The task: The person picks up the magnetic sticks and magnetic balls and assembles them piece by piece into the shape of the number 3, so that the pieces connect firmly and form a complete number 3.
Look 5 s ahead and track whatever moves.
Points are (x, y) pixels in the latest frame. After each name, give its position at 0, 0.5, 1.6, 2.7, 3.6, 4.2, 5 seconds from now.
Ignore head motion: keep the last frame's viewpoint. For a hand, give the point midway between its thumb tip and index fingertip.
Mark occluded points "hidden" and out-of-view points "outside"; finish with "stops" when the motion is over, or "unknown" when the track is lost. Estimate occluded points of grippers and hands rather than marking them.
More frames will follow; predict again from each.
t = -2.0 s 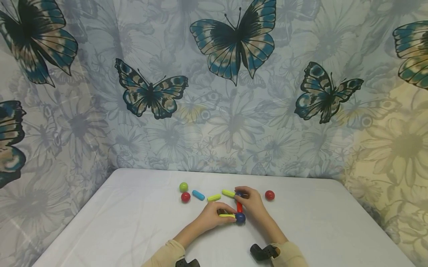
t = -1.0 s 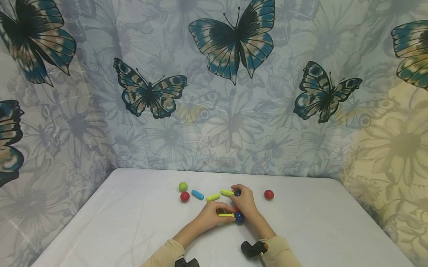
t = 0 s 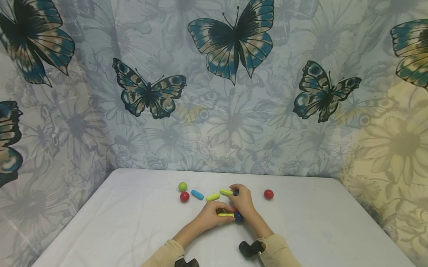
yellow-green magnetic stick: (227, 193) (227, 192) (226, 191) (223, 191) (228, 186) (233, 185) (239, 184)
right hand: (236, 194) (235, 193) (235, 195) (231, 193) (236, 186) (243, 182) (248, 179)

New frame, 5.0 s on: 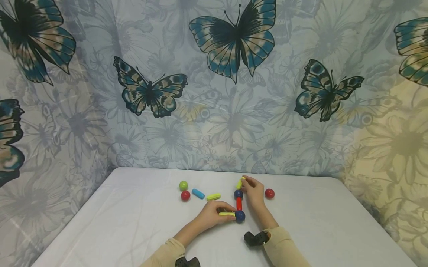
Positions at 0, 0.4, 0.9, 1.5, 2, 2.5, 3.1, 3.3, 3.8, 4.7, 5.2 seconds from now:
red magnetic ball: (270, 194) (270, 194) (270, 194) (270, 194) (270, 194) (270, 194) (270, 194) (270, 194) (269, 194) (265, 188) (258, 185)
right hand: (249, 179) (249, 179) (248, 180) (247, 183) (245, 184) (246, 184) (265, 176) (271, 177) (276, 188) (271, 186) (265, 184)

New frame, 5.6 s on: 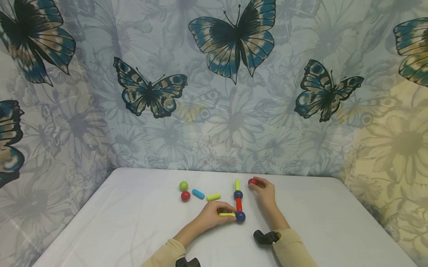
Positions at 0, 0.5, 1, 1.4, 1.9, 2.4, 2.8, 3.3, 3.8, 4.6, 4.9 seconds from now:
red magnetic ball: (252, 182) (246, 180) (242, 177) (240, 176) stops
right hand: (259, 182) (253, 179) (250, 176) (247, 175) (246, 174) (246, 175) (245, 176) (245, 176) (245, 177) (246, 183) (245, 188)

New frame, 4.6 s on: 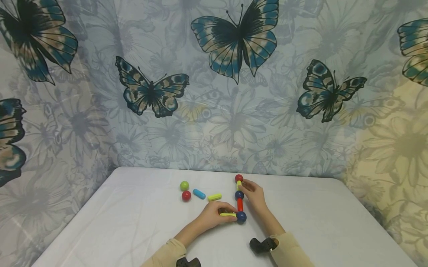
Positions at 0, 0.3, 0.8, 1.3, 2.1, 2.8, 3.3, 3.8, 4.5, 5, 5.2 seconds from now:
yellow-green magnetic stick: (215, 197) (215, 197) (215, 197) (215, 197) (215, 197) (215, 197) (216, 198) (218, 192) (223, 183) (226, 179) (227, 177)
left hand: (243, 217) (243, 216) (243, 214) (228, 194) (223, 197) (221, 199) (222, 201) (224, 194) (227, 184) (230, 180) (231, 179)
right hand: (247, 184) (246, 189) stops

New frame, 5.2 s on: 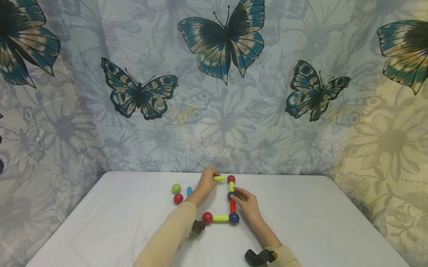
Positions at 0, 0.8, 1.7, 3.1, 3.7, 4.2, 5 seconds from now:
left hand: (223, 180) (225, 180) (225, 180) (205, 184) (192, 183) (184, 183) (183, 186)

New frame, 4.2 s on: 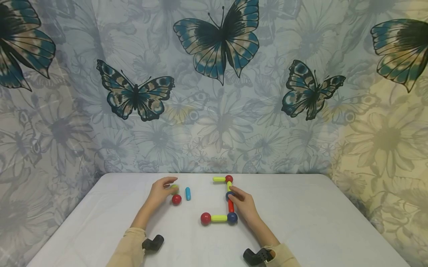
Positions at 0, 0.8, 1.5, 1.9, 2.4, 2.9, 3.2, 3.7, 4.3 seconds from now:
green magnetic ball: (175, 189) (175, 188) (177, 185) (183, 180) (195, 178) (202, 177) (204, 178) (207, 179) (209, 180)
left hand: (182, 184) (181, 187) (183, 183) (190, 179) (202, 177) (210, 176) (212, 177) (214, 178) (215, 179)

